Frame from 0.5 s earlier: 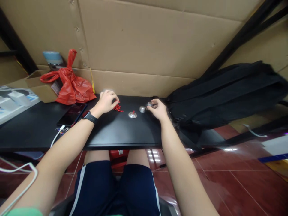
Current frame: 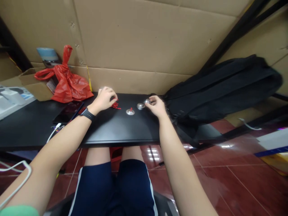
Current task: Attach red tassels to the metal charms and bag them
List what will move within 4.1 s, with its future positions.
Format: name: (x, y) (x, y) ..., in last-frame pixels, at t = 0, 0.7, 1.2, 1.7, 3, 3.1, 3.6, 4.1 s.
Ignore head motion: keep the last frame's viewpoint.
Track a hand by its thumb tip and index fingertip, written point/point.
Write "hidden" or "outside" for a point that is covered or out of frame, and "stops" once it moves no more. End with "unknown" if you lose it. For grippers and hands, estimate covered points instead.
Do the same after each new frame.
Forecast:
round silver metal charm: (147, 102) (147, 103) (145, 100) (121, 96) (124, 97) (124, 98) (124, 103) (123, 104)
small red tassel: hidden hidden hidden (119, 97) (123, 97) (123, 98) (124, 102) (122, 102)
left hand: (116, 100)/(116, 101) (117, 101)/(117, 102) (118, 100)/(117, 101) (119, 96)/(120, 96) (123, 99)/(122, 99) (122, 98)/(122, 98) (125, 106)/(125, 104) (123, 102)/(123, 103)
right hand: (145, 104)/(149, 100) (145, 104)/(148, 101) (143, 102)/(144, 99) (119, 99)/(123, 92) (125, 97)/(125, 100) (124, 99)/(125, 101) (125, 101)/(125, 103) (130, 112)/(130, 111)

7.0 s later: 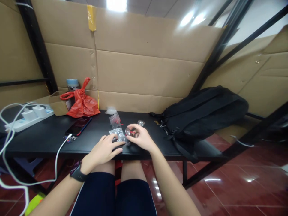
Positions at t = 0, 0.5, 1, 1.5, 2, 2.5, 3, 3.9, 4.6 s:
round silver metal charm with red tassel: (129, 132) (131, 143) (124, 140) (120, 138) (123, 142) (124, 142) (123, 143) (124, 145) (132, 136)
round silver metal charm: (128, 131) (131, 143) (124, 141) hidden hidden hidden hidden hidden hidden
small clear plastic bag: (117, 136) (120, 138) (121, 141) (119, 141) (122, 142) (122, 143) (123, 140) (124, 144) (134, 136)
left hand: (121, 150)/(125, 144) (120, 155)/(127, 149) (119, 157)/(127, 152) (117, 154)/(123, 146) (119, 149)/(117, 151) (118, 149)/(118, 138) (116, 144)/(120, 142) (117, 146)/(117, 147) (119, 146)/(119, 144)
right hand: (128, 136)/(128, 128) (128, 149)/(130, 141) (127, 144)/(125, 138) (121, 151)/(122, 143) (128, 147)/(128, 151) (128, 145)/(128, 141) (130, 144)/(127, 141) (129, 142)/(130, 137) (131, 142)/(128, 143)

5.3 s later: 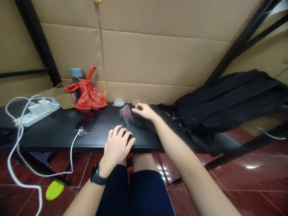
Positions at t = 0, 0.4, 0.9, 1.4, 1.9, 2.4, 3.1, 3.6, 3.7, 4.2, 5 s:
round silver metal charm with red tassel: (141, 113) (139, 105) stops
round silver metal charm: (153, 116) (153, 116) (151, 115) (150, 115) (149, 111) (149, 110) (149, 110) (146, 112) stops
small clear plastic bag: (126, 114) (128, 119) (138, 131) (135, 131) (149, 130) stops
small clear plastic bag: (125, 111) (125, 111) (125, 111) (125, 111) (125, 111) (126, 111) (127, 111) (115, 112) stops
left hand: (133, 140)/(131, 137) (131, 139)/(129, 129) (131, 141)/(132, 134) (133, 143)/(135, 134) (142, 129)/(142, 133) (135, 114)/(136, 118) (147, 114)/(146, 115) (140, 113)/(141, 114) (142, 113)/(143, 115) (144, 114)/(144, 116) (145, 114)/(145, 115)
right hand: (132, 112)/(135, 113) (133, 119)/(134, 121) (146, 127)/(146, 122) (150, 117)/(150, 114) (147, 111)/(148, 110) (147, 112)/(149, 110) (149, 114)/(149, 108) (147, 117)/(148, 111) (147, 117)/(147, 111) (147, 118)/(147, 112) (148, 115)/(148, 111)

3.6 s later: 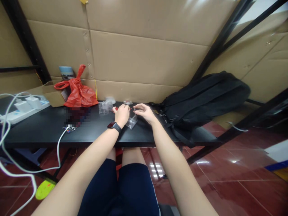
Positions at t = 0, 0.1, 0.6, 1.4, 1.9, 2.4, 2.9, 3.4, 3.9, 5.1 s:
left hand: (129, 109)/(130, 111) (131, 110)/(132, 112) (132, 110)/(133, 112) (133, 110)/(133, 112) stops

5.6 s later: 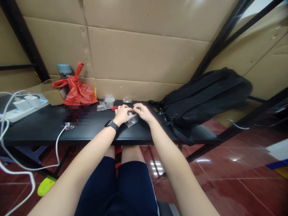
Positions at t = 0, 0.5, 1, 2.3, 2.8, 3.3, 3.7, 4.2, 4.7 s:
round silver metal charm: hidden (139, 111) (139, 111) (131, 107) (129, 104) (131, 107) (131, 109) (128, 112) (131, 108)
left hand: (134, 114)/(133, 112) (119, 112)/(120, 111) (119, 110)/(119, 110) (130, 109)/(129, 105) (129, 108)/(128, 103) (129, 107)/(128, 102) (133, 111)/(133, 111) (127, 110)/(128, 111) (130, 107)/(130, 108)
right hand: (133, 109)/(133, 111) (137, 113)/(138, 110) (139, 110)/(141, 108) (131, 112)/(134, 106) (130, 112)/(132, 106) (131, 107)/(131, 109) (133, 107)/(133, 110) (132, 115)/(131, 115) (131, 106)/(133, 107)

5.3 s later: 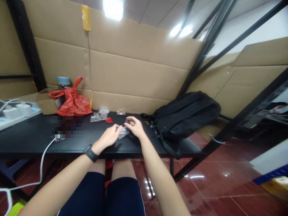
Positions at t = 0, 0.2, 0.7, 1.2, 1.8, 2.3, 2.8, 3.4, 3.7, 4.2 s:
round silver metal charm: (129, 121) (129, 120) (135, 140) (129, 137) (118, 131) (118, 131) (117, 135) (110, 142) (113, 141) (113, 141)
round silver metal charm: (128, 121) (128, 119) (134, 140) (129, 137) hidden hidden hidden hidden hidden hidden
small clear plastic bag: (123, 132) (126, 134) (125, 133) (124, 132) (118, 132) (119, 134) (118, 139) (111, 141) stops
small red tassel: hidden (132, 122) (136, 138) (132, 136) hidden hidden hidden hidden hidden hidden
left hand: (122, 126)/(122, 129) (125, 141)/(127, 140) (125, 147)/(129, 143) (125, 146)/(129, 143) (119, 141)/(123, 143) (120, 143)/(121, 136) (113, 153)/(116, 144) (103, 142)/(103, 140) (107, 144)/(108, 142) (106, 142)/(106, 143)
right hand: (125, 122)/(126, 118) (126, 124)/(127, 117) (132, 144)/(133, 137) (133, 140)/(130, 138) (123, 133)/(122, 131) (128, 138)/(123, 134) (130, 149)/(120, 143) (117, 146)/(118, 148) (118, 143)/(119, 142) (118, 143)/(118, 136)

